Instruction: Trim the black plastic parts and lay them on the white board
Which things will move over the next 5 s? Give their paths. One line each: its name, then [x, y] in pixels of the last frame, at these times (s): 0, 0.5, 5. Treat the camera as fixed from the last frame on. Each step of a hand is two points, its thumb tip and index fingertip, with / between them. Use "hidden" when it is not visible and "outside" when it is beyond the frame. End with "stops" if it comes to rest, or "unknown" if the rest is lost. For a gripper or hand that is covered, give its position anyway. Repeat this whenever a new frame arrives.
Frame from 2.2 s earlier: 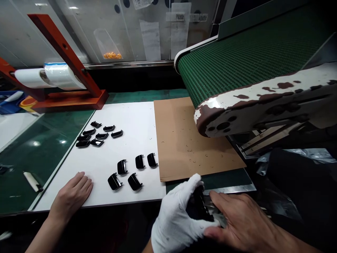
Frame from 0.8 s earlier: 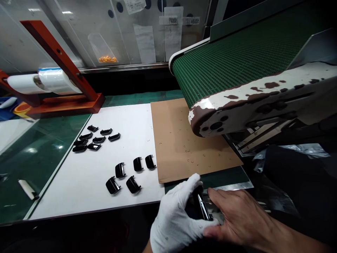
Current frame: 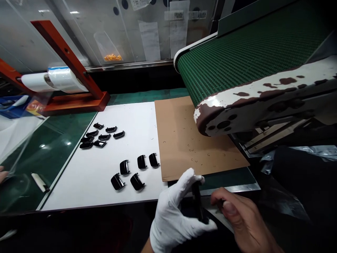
right hand: [226, 204]/[216, 214] [206, 234]/[217, 215] [321, 147]/[311, 139]

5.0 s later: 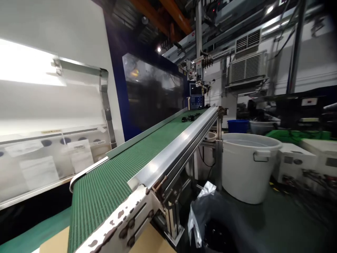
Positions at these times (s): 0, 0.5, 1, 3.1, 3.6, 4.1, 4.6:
right hand: [181, 227]/[177, 221] outside/[170, 239] outside outside outside outside unknown

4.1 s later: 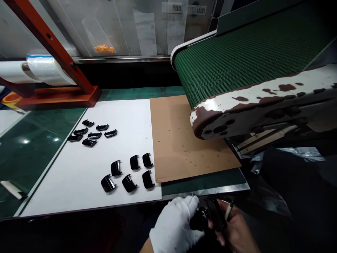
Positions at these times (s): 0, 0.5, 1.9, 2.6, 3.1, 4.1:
glossy black plastic part: [197, 220] hidden [175, 161] stops
glossy black plastic part: [217, 214] [206, 240] [211, 207] [213, 197] [206, 204] [213, 238]
black plastic sprue runner: [205, 212] hidden [225, 206] [227, 195] [219, 199] hidden
trimming knife with pale handle: [229, 210] [224, 231] [236, 203] [230, 211] [227, 210] [227, 217]
left hand: [206, 231]/[205, 214] outside/[202, 242] [225, 230]/[218, 180] [211, 222]/[200, 174] [219, 225]/[210, 177] [216, 246]/[216, 218]
right hand: [212, 212]/[210, 222] [205, 233]/[213, 246] [217, 198]/[217, 208] [223, 194]/[224, 200] [217, 197]/[212, 199] [215, 227]/[213, 227]

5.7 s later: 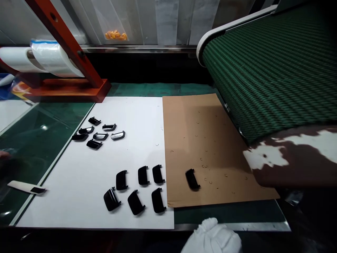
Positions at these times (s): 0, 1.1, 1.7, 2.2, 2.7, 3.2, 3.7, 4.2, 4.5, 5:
trimming knife with pale handle: hidden [263, 247] outside outside outside outside outside outside outside outside
left hand: [229, 243]/[235, 244] outside/[216, 214] outside/[206, 244] [99, 202]/[101, 206] [102, 206]/[105, 203] [103, 207]/[104, 205] [99, 208]/[103, 202] outside/[251, 252] outside/[234, 241] outside

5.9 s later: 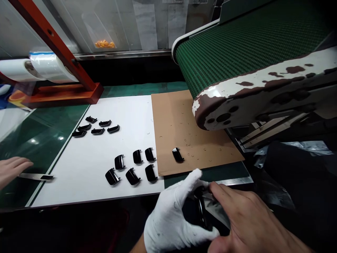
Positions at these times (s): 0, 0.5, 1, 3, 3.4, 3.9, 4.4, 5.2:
glossy black plastic part: [177, 155] [177, 155] [177, 155] [195, 174] [209, 205] [203, 199] [207, 202] [209, 210]
glossy black plastic part: [196, 209] [195, 206] [196, 201] [129, 143] stops
trimming knife with pale handle: [216, 209] [216, 213] [222, 189] [233, 198] [239, 196] [238, 187] [224, 200] hidden
left hand: [225, 245]/[201, 170] [221, 240]/[201, 170] [209, 215]/[198, 170] [202, 191]/[196, 149] [228, 243]/[211, 173] [227, 233]/[206, 166] [233, 234]/[207, 167] [235, 247]/[212, 172]
right hand: outside/[208, 199] [209, 252]/[214, 217] [200, 183]/[198, 181] [216, 193]/[211, 192] [216, 192]/[214, 188] [244, 187]/[218, 171] [211, 247]/[224, 211] [209, 245]/[211, 200]

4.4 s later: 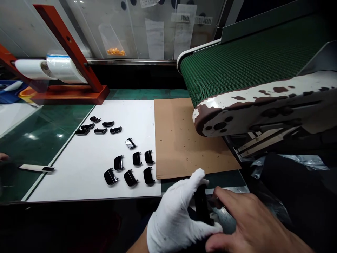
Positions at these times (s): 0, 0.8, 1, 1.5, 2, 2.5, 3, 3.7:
glossy black plastic part: [202, 204] [203, 213] [203, 211] [202, 210] [201, 208] [201, 203] [201, 205] [195, 200]
trimming knife with pale handle: [219, 204] hidden hidden hidden [212, 209] [220, 208] [217, 204] [216, 208]
left hand: [225, 238]/[203, 171] [227, 251]/[208, 176] [227, 247]/[208, 173] [224, 244]/[206, 174] [222, 241]/[204, 174] [227, 238]/[198, 166] [228, 240]/[206, 172] [217, 226]/[195, 168]
right hand: [204, 250]/[218, 216] [202, 248]/[206, 205] [201, 247]/[205, 204] [202, 249]/[202, 202] [205, 247]/[209, 213] outside/[215, 210] [202, 245]/[213, 206] [203, 230]/[204, 207]

